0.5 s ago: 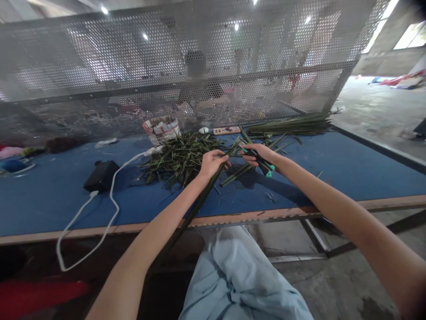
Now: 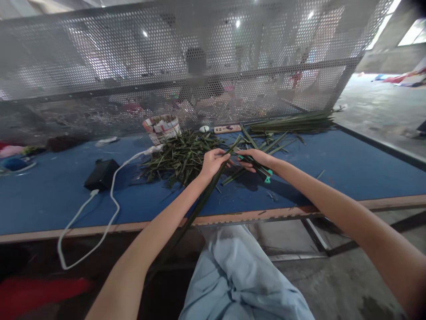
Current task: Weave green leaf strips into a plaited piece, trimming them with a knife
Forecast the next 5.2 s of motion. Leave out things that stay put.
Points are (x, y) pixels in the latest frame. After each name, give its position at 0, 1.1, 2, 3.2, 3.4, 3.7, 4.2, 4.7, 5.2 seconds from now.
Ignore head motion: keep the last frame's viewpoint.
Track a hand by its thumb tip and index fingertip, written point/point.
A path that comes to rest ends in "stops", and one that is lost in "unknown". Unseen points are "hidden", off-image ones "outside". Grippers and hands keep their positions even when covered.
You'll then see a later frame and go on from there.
long green leaf strip: (218, 172) (225, 170) (228, 165) (233, 154) (232, 153) stops
right hand: (236, 152)/(240, 161) (242, 145)/(246, 149) (237, 151)/(241, 156) (242, 145)/(249, 152) (241, 147)/(248, 154) (235, 154)/(241, 162) (242, 146)/(246, 150) (235, 152)/(243, 160) (239, 148)/(243, 153)

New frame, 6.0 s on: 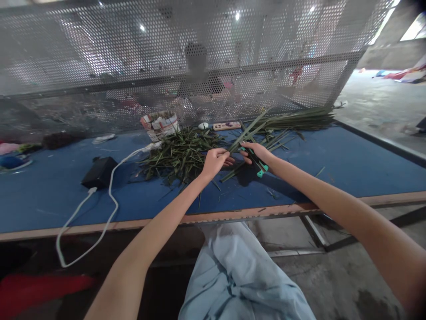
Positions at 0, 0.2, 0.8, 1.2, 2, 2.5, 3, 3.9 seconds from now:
long green leaf strip: (234, 148) (232, 149) (232, 148) (226, 142) (236, 147) (231, 144) (237, 147) (239, 149)
black cutting tool with green-tipped handles: (252, 157) (251, 163) (250, 166) (251, 161) stops
left hand: (231, 152)/(234, 157) (230, 153)/(232, 158) (230, 154)/(231, 158) (227, 149)/(229, 148) (238, 157)/(233, 157) (232, 154)/(228, 153) (241, 155)/(234, 159) unknown
right hand: (240, 145)/(246, 150) (236, 149)/(242, 156) (234, 153)/(240, 162) (236, 145)/(239, 148) (238, 141)/(240, 148) (246, 132)/(240, 136) (242, 136)/(240, 135) (243, 136)/(244, 138)

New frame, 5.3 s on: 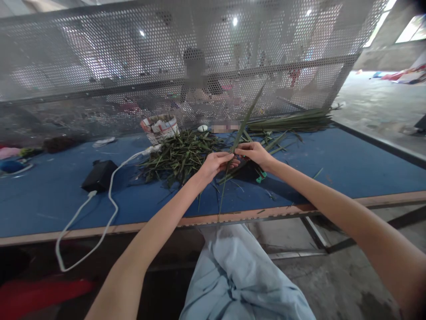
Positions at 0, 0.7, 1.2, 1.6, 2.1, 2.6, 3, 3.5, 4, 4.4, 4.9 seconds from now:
left hand: (236, 155)/(237, 158) (235, 154)/(235, 158) (239, 158)/(238, 163) (238, 156)/(237, 161) (235, 153)/(234, 158) (236, 156)/(234, 161) (235, 155)/(234, 161) (236, 155)/(234, 161) (235, 154)/(235, 158) (226, 150)/(227, 153) (232, 154)/(232, 158)
right hand: (233, 151)/(238, 155) (252, 133)/(250, 134) (249, 138)/(244, 129) (254, 132)/(248, 132) (250, 131)/(250, 137) (236, 143)/(239, 146) (236, 141)/(240, 151) (237, 141)/(239, 127) (234, 146)/(232, 142) (233, 156)/(228, 139) (231, 151)/(228, 142)

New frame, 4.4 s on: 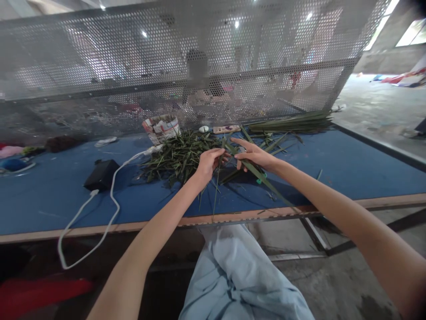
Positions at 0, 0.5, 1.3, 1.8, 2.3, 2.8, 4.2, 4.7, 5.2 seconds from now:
left hand: (227, 150)/(228, 153) (233, 155)/(233, 158) (233, 151)/(233, 158) (231, 150)/(231, 158) (231, 148)/(230, 156) (238, 153)/(236, 161) (232, 149)/(231, 157) (238, 155)/(237, 161) (235, 151)/(232, 161)
right hand: (234, 157)/(230, 140) (233, 152)/(229, 143) (232, 155)/(227, 148) (233, 159)/(225, 149) (232, 161)/(227, 142) (241, 140)/(243, 147) (240, 145)/(245, 148) (235, 151)/(239, 156) (235, 155)/(236, 160)

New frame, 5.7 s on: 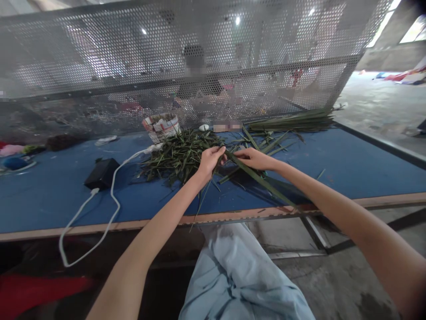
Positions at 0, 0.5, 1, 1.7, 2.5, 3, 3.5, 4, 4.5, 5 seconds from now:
left hand: (227, 147)/(226, 156) (227, 149)/(226, 155) (228, 151)/(228, 155) (231, 154)/(231, 158) (240, 158)/(237, 162) (233, 161)/(236, 167) (228, 165)/(229, 167) (233, 158)/(233, 161) (233, 150)/(233, 157) (237, 152)/(236, 158)
right hand: (234, 161)/(232, 163) (238, 160)/(226, 151) (236, 156)/(227, 151) (235, 155)/(231, 154) (234, 154)/(238, 155) (230, 159)/(225, 154) (227, 169)/(226, 163) (232, 153)/(232, 156) (233, 151)/(234, 154) (236, 143)/(241, 154)

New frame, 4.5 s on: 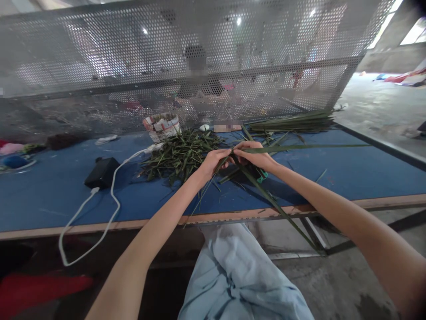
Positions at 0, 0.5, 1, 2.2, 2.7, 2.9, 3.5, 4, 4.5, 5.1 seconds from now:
left hand: (233, 150)/(234, 157) (237, 152)/(236, 158) (238, 155)/(239, 160) (238, 154)/(233, 163) (227, 146)/(225, 155) (228, 146)/(226, 155) (235, 152)/(233, 159) (234, 151)/(232, 159) (238, 154)/(234, 161) (238, 152)/(234, 161)
right hand: (234, 151)/(234, 154) (237, 143)/(242, 154) (235, 149)/(241, 158) (248, 140)/(244, 129) (253, 135)/(250, 135) (246, 138)/(246, 139) (236, 146)/(236, 150) (243, 138)/(235, 144) (236, 148)/(236, 147) (236, 147)/(238, 147)

